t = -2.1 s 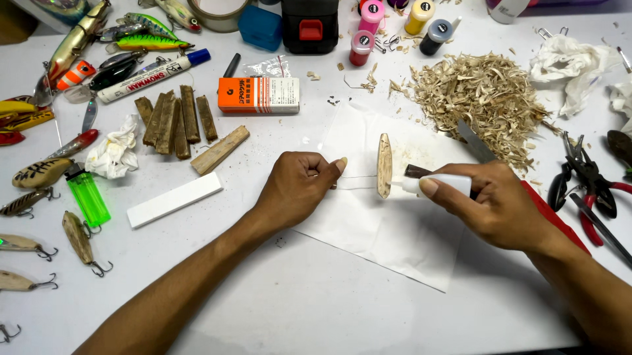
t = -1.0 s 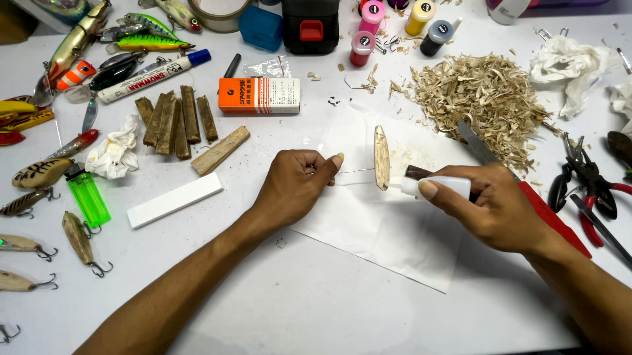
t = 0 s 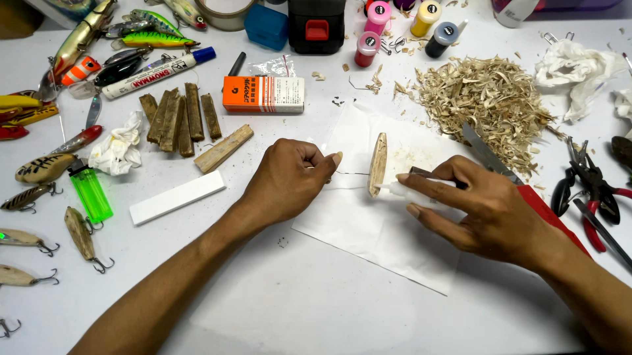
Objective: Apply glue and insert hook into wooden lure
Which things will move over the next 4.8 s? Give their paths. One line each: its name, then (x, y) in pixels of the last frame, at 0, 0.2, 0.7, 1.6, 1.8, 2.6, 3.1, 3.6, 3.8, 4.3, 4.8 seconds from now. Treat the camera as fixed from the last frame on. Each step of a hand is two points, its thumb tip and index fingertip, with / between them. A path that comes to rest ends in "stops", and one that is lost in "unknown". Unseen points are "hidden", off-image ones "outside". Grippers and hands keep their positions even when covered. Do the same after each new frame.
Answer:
wooden lure body on a wire: (378, 164) (378, 164) (377, 158) (383, 155) (380, 149) (382, 148) (383, 149) (383, 149) (384, 150) (385, 152) (383, 147)
white glue bottle: (425, 194) (427, 187) (439, 184) (434, 178) (437, 180) (445, 171) (447, 172) (446, 173) (448, 168) (446, 163) (444, 178)
left hand: (340, 156)/(323, 186) (339, 156)/(323, 186) (336, 150)/(318, 181) (342, 155)/(307, 184) (340, 149)/(301, 177) stops
right hand: (415, 210)/(403, 178) (419, 200)/(409, 169) (432, 196)/(416, 169) (423, 187)/(416, 162) (426, 190)/(419, 166) (437, 174)/(424, 156) (436, 177)/(429, 159) (435, 177)/(431, 164) (436, 173)/(431, 158) (434, 168)/(429, 154) (431, 183)/(426, 170)

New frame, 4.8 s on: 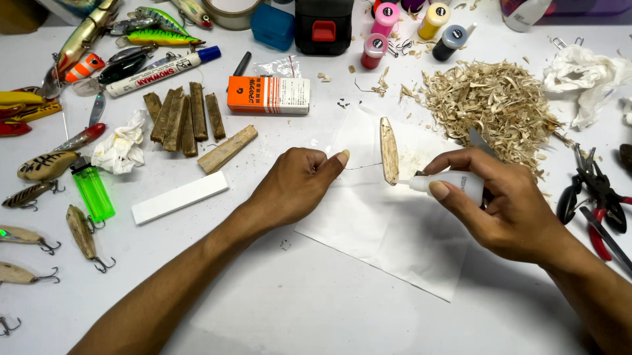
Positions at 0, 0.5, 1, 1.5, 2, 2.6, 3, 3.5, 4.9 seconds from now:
white glue bottle: (450, 184) (448, 183) (453, 182) (456, 178) (455, 183) (452, 185) (457, 181) (459, 174) (479, 168)
left hand: (348, 154)/(302, 176) (346, 155)/(304, 178) (345, 153)/(301, 175) (347, 153)/(301, 176) (346, 153)/(303, 175) (346, 152)/(303, 176) (347, 153)/(303, 176) (352, 150)/(303, 175) (355, 166)/(348, 193)
right hand: (438, 189)/(433, 176) (434, 190)/(428, 176) (439, 188)/(436, 175) (443, 183)/(441, 170) (443, 187)/(440, 173) (438, 191)/(434, 177) (444, 185)/(442, 169) (448, 178)/(444, 161) (467, 179)/(469, 156)

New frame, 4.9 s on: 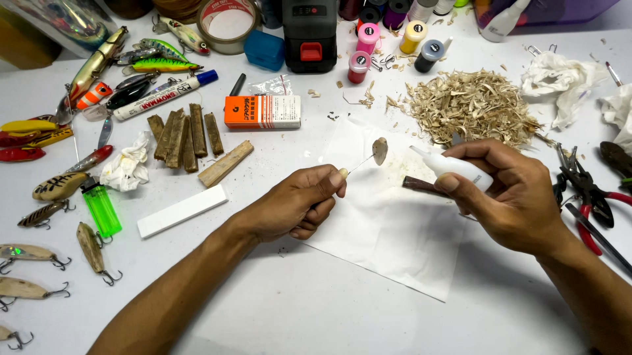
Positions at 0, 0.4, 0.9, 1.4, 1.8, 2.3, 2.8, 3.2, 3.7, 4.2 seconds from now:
wooden lure body on a wire: (379, 151) (383, 158) (387, 182) (388, 185) (388, 187) stops
white glue bottle: (457, 170) (458, 169) (459, 178) (446, 174) (438, 169) (438, 171) (437, 173) (438, 181) (438, 185) (437, 170)
left hand: (341, 173)/(336, 199) (343, 174)/(327, 199) (339, 195)/(305, 203) (338, 198)/(306, 203) (337, 203)/(309, 204) (336, 204)/(308, 204) (336, 203)/(308, 204) (338, 202)/(307, 204) (337, 201)/(308, 205) (333, 204)/(305, 204)
right hand: (447, 180)/(449, 159) (447, 177)/(447, 160) (443, 184)/(446, 168) (427, 180)/(431, 166) (417, 177)/(421, 162) (419, 180)/(423, 166) (419, 182)/(422, 168) (420, 187)/(422, 175) (420, 192)/(423, 178) (415, 179)/(419, 170)

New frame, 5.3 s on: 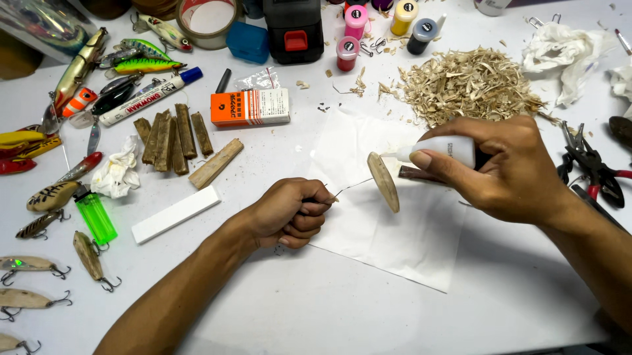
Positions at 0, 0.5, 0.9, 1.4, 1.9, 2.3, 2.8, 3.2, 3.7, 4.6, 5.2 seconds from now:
white glue bottle: (440, 151) (437, 146) (439, 148) (440, 150) (441, 153) (426, 157) (413, 149) (418, 162) (411, 150) (430, 171) (464, 161)
right hand: (417, 157)/(424, 151) (412, 155)/(420, 153) (412, 156)/(419, 155) (413, 160)/(420, 159) (415, 164)/(421, 161) (402, 168)/(407, 163) (390, 158)/(395, 151) (395, 172)/(400, 163) (387, 158)/(392, 151) (410, 179)/(413, 170) (450, 165)/(445, 151)

